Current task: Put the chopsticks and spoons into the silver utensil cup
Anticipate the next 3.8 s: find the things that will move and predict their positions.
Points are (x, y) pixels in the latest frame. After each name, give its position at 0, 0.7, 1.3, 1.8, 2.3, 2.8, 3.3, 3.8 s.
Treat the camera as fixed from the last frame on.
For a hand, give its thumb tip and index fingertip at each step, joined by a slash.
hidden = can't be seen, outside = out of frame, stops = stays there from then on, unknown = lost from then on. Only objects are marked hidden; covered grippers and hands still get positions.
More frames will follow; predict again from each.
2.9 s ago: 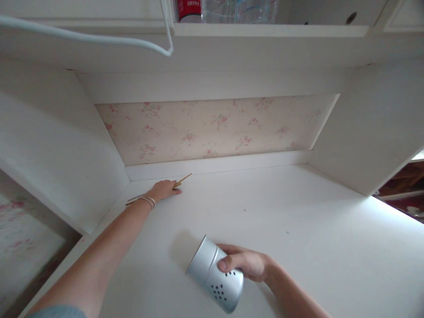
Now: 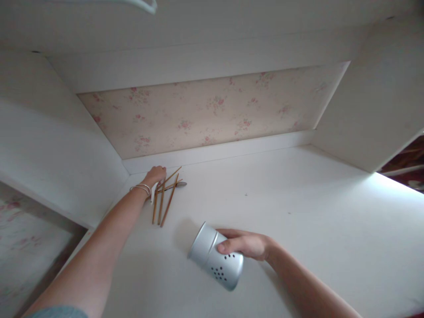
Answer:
silver perforated utensil cup: (216, 256) (214, 247) (203, 179) (196, 165) stops
left hand: (167, 170)/(163, 174) (158, 168)/(160, 167) (163, 228)/(168, 227) (164, 218)/(168, 219) (161, 204)/(165, 204) (190, 227)/(195, 230) (189, 230)/(195, 234) (189, 230)/(195, 235)
right hand: (221, 251)/(204, 245) (223, 250)/(205, 231) (199, 183)/(209, 173) (192, 172)/(204, 160) (208, 193)/(215, 181) (189, 250)/(186, 253) (189, 250)/(182, 254) (189, 250)/(181, 254)

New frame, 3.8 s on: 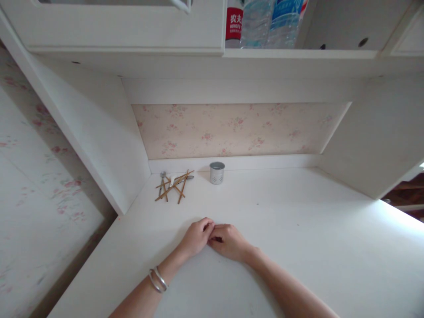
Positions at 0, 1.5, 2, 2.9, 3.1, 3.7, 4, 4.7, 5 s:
long thin metal spoon with small bowl: (161, 184) (161, 184) (161, 184) (161, 184) (161, 184) (161, 184) (161, 184) (168, 183) (170, 183)
left hand: (213, 223)/(216, 229) (213, 224)/(216, 229) (213, 223)/(216, 229) (213, 223)/(216, 229) (213, 224)/(216, 229) (210, 218)/(213, 223) (193, 185)/(191, 183) unknown

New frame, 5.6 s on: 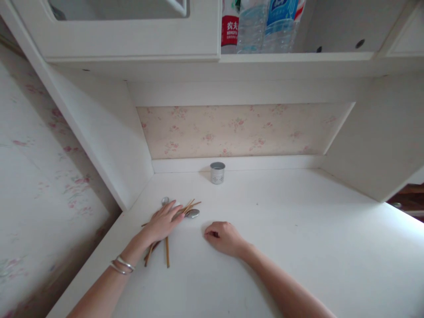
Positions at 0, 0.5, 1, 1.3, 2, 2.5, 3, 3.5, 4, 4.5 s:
silver perforated utensil cup: (217, 173) (217, 173) (215, 174) (219, 186) (220, 214) stops
long thin metal spoon with small bowl: (162, 208) (160, 212) (157, 216) stops
wooden chopstick: hidden hidden hidden hidden (167, 228) (167, 228) (175, 221) (179, 201) (218, 174) (221, 189)
wooden chopstick: (168, 246) (171, 240) (171, 238) (171, 238) (171, 238) (171, 238) (171, 238) (171, 238) (171, 238) hidden
left hand: (182, 216)/(182, 207) (175, 200)/(179, 195) (202, 232)/(206, 238) (220, 251)/(223, 258) (220, 251)/(221, 261) (212, 236)/(213, 246) (173, 219)/(170, 223) (182, 199)/(182, 199) (218, 174)/(217, 175) (222, 194)/(222, 195)
right hand: (208, 236)/(206, 239) (216, 187)/(220, 175) (217, 176)/(218, 175) (223, 190)/(223, 188) (230, 223)/(227, 210) (232, 222)/(237, 210) (238, 220)/(239, 210) (238, 221)/(237, 211) (238, 222)/(237, 211) (237, 223)/(234, 214)

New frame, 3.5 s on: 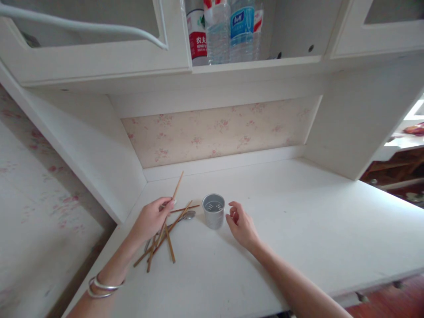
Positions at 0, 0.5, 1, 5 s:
wooden chopstick: (171, 205) (204, 174) (210, 188) (214, 196)
wooden chopstick: (170, 242) (170, 242) hidden (232, 175)
left hand: (174, 202)/(175, 202) (205, 174)/(205, 175) (212, 192)/(213, 193) (224, 233)/(215, 212)
right hand: (230, 216)/(229, 206) (230, 216)/(229, 207) (229, 218)/(226, 209) (227, 183)/(228, 179)

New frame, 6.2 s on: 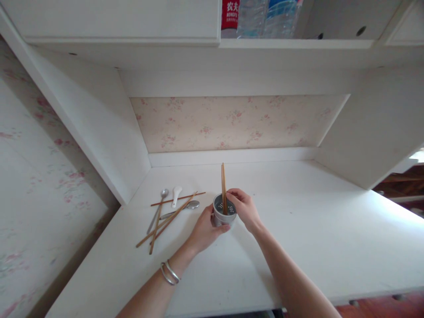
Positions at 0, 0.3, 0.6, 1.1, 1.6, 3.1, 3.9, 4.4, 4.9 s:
wooden chopstick: (172, 220) (172, 220) (177, 213) (180, 212) (182, 210) (225, 190) stops
right hand: (228, 193)/(226, 194) (229, 193)/(226, 195) (230, 193)/(226, 195) (230, 193)/(227, 195) (231, 193)/(227, 195) (232, 193)/(227, 195) (232, 193)/(227, 196) (232, 192)/(227, 195) (187, 223)/(184, 222)

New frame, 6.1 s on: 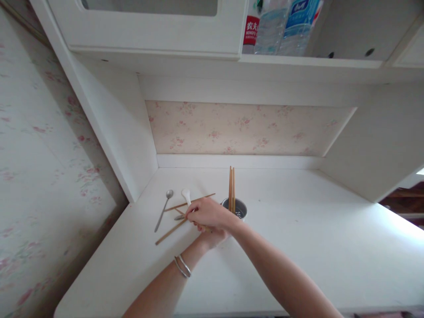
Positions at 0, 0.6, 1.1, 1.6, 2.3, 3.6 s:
wooden chopstick: (190, 219) (250, 173) (239, 188) (239, 190) stops
wooden chopstick: (176, 227) (176, 227) (176, 227) (176, 227) (176, 227) (193, 212)
left hand: (234, 225)/(232, 218) (244, 227)/(235, 207) (243, 227)/(234, 206) (244, 228)/(234, 205) (244, 228)/(235, 205) (190, 215)/(192, 214)
right hand: (193, 217)/(187, 223) (247, 182)/(244, 179) (238, 196)/(236, 198) (239, 198)/(236, 199) (240, 199)/(238, 199) (239, 202)/(233, 199)

